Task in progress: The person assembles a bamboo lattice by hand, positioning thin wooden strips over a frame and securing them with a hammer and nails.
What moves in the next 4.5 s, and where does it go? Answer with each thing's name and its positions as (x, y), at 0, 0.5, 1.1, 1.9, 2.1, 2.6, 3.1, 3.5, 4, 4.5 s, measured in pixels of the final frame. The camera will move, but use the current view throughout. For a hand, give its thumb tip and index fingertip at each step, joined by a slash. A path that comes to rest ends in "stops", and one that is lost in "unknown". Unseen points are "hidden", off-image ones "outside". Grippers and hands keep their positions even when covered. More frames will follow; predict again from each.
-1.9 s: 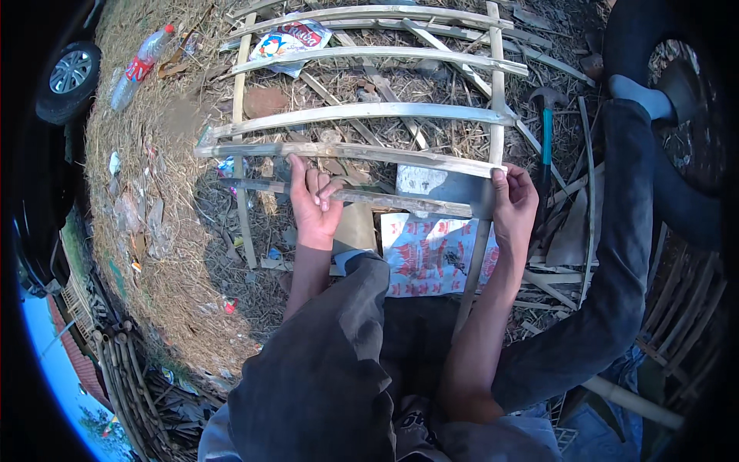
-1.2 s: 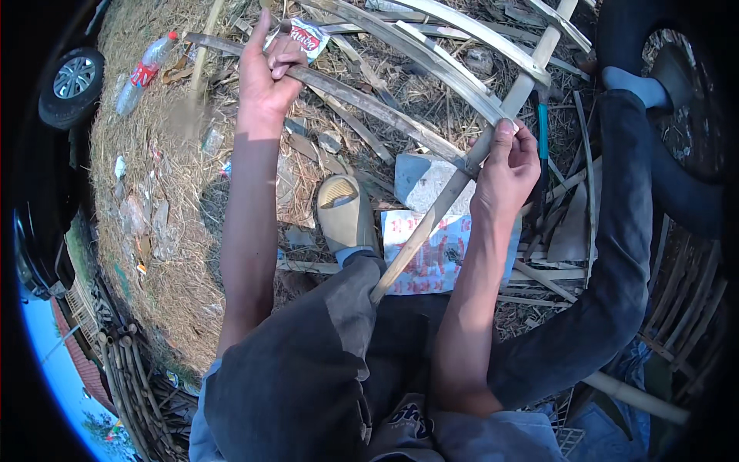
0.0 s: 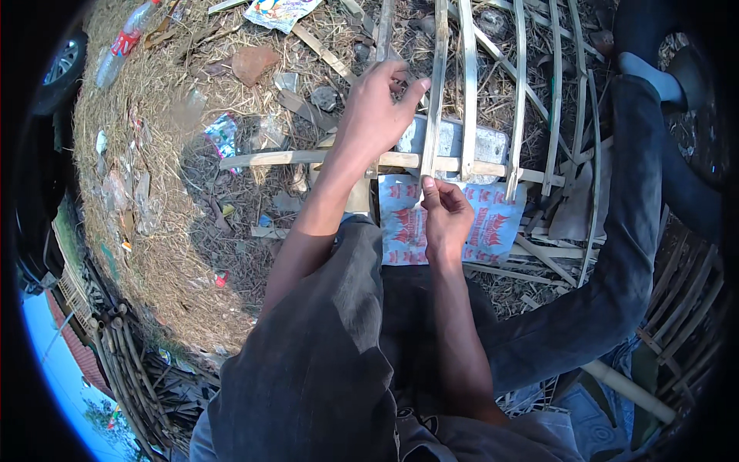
thin bamboo strip: (439, 69) (431, 73) (445, 71) (439, 56) (446, 54) (440, 73) (438, 79) (432, 88) (433, 91) (437, 95)
claw hammer with teal and black handle: (552, 116) (552, 116) (552, 116) (552, 116) (563, 149) (556, 136) (557, 121) (606, 186) (544, 115) (512, 89)
left hand: (427, 85)/(402, 65) (444, 115)/(438, 95) (437, 152)/(425, 117) (431, 163)/(438, 136) (437, 169)/(444, 137) (433, 158)/(445, 129) (433, 135)/(438, 103) (431, 135)/(423, 90) (429, 139)/(425, 110) (433, 139)/(418, 109)
right hand: (427, 179)/(425, 185) (432, 176)/(429, 180) (436, 175)/(431, 180) (532, 184)/(546, 188) (551, 209)/(562, 219) (543, 182)/(551, 196) (546, 174)/(557, 188) (602, 210)/(587, 227) (537, 173)/(545, 182) (513, 129)/(535, 133)

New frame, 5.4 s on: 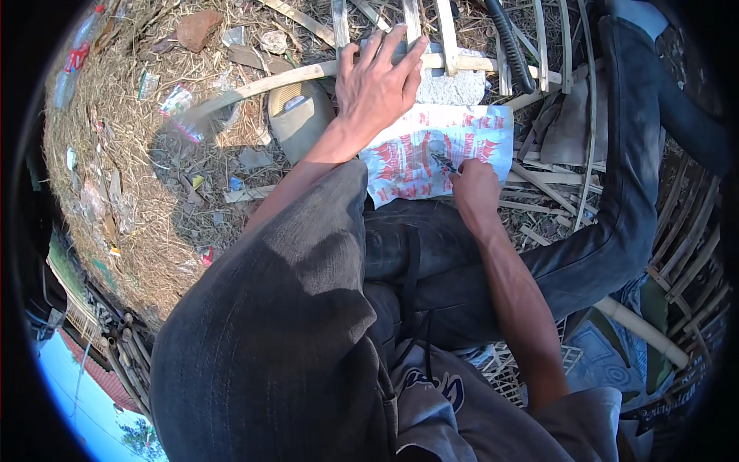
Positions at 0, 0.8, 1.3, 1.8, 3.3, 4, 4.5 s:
thin bamboo strip: (412, 21) outside outside outside outside outside outside
claw hammer with teal and black handle: (502, 25) (502, 25) (502, 25) (502, 25) (502, 25) (502, 25) outside
left hand: (417, 67)/(429, 44) (422, 81)/(426, 46) (420, 91)/(418, 45) (407, 88)/(415, 46) (415, 76)/(416, 61) (415, 67)/(419, 62) (408, 64)/(413, 58)
right hand: (456, 176)/(463, 178) (433, 155)/(439, 153) (446, 71)/(447, 61) (431, 73)/(433, 69) (430, 72)/(447, 51) (434, 67)/(463, 40) outside

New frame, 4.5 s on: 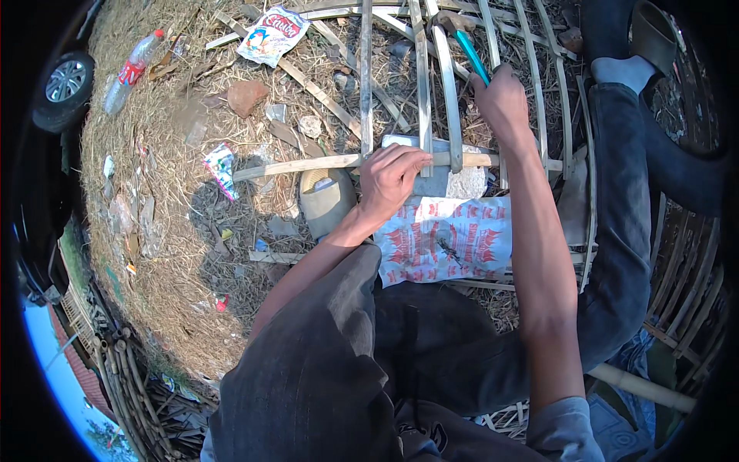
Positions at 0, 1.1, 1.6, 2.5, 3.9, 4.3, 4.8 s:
thin bamboo strip: (421, 72) (421, 67) (419, 64) (426, 73) (423, 73) (419, 51) (421, 50)
claw hammer with teal and black handle: (487, 83) (471, 224) (477, 229) (477, 238) (477, 229) (467, 224) (473, 215)
left hand: (420, 163)/(424, 157) (424, 159)/(408, 142) (429, 167)/(415, 150) (427, 167)/(410, 154) (434, 180)/(426, 150) (434, 185)/(424, 154) (430, 185)/(432, 142)
right hand: (473, 77)/(496, 79) (459, 217)/(464, 236) (464, 229)/(464, 248) (468, 240)/(463, 259) (472, 228)/(461, 250) (464, 230)/(454, 253) (471, 219)/(462, 246)

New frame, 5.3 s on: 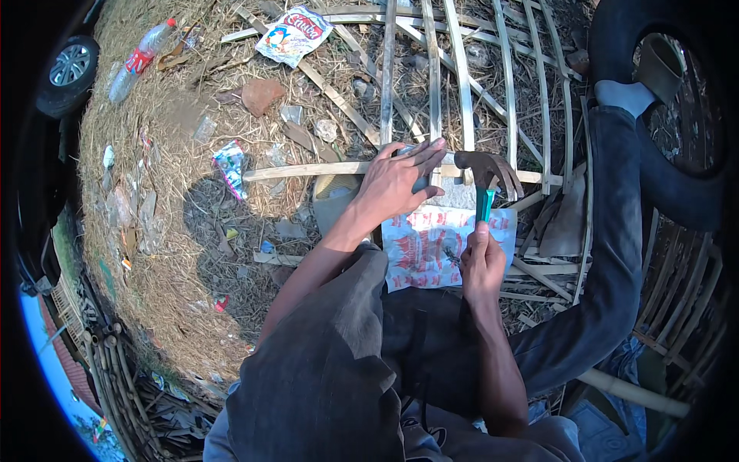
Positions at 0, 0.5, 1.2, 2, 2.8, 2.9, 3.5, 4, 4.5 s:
thin bamboo strip: (434, 79) (436, 62) (440, 64) (432, 88) (431, 84) (439, 86) (434, 91) stops
claw hammer with teal and black handle: (482, 225) (477, 226) (477, 228) (464, 233) (474, 236) (481, 238) stops
right hand: (483, 226)/(466, 252) (479, 228)/(461, 253) (475, 230)/(459, 256) (463, 237)/(458, 259) (471, 238)/(466, 254) (476, 243)/(467, 257) (482, 228)/(476, 259) (480, 238)/(467, 261) (483, 233)/(469, 264)

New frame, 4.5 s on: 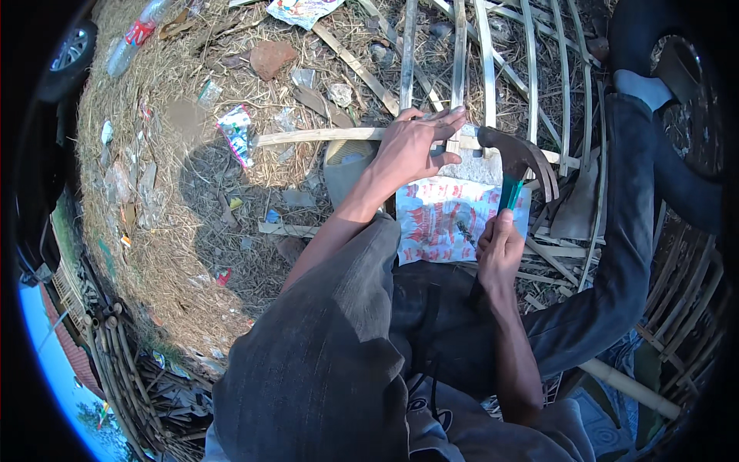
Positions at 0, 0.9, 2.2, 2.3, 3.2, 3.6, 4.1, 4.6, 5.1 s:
thin bamboo strip: (460, 55) (469, 49) (463, 66) (465, 70) (460, 73) (464, 72) (463, 78) stops
claw hammer with teal and black handle: (505, 210) (523, 187) (508, 204) (496, 210) (532, 199) (523, 197) (510, 202) (513, 198) (512, 225)
right hand: (505, 207)/(488, 237) (516, 167)/(511, 208) (530, 173)/(505, 219) (523, 176)/(499, 221) (519, 183)/(517, 198) (514, 193)/(504, 206) (527, 180)/(502, 219) (534, 172)/(505, 211) (538, 182)/(515, 219)

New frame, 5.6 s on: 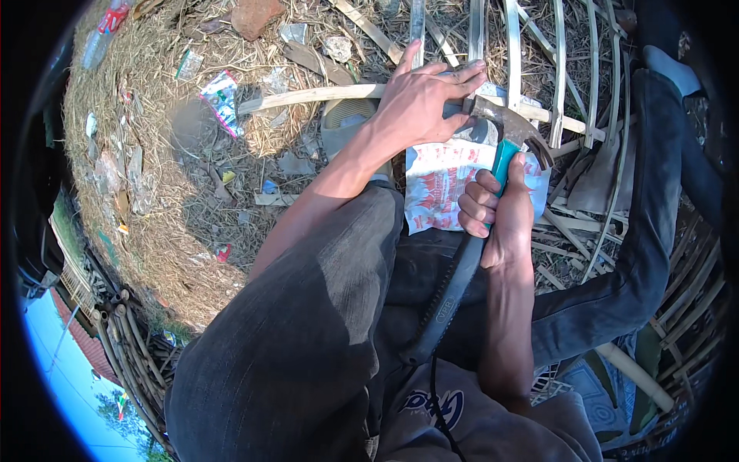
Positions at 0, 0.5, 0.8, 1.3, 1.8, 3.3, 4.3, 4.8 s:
thin bamboo strip: (477, 35) (482, 30) (487, 38) (476, 55) stops
claw hammer with teal and black handle: (491, 199) (495, 204) (519, 205) (521, 199) (524, 182) (532, 197) (571, 188) (581, 213)
left hand: (472, 121)/(482, 81) (463, 122)/(482, 80) (458, 105)/(471, 68) (422, 182)/(429, 166) (415, 192)/(425, 179) (407, 166)/(414, 163) (399, 144)/(397, 138) (404, 169)/(401, 168)
right hand: (532, 157)/(505, 191) (534, 164)/(501, 198) (559, 169)/(529, 200) (555, 171)/(520, 202) (510, 172)/(512, 195) (512, 190)/(515, 172) (547, 165)/(551, 202) (567, 190)/(568, 204)

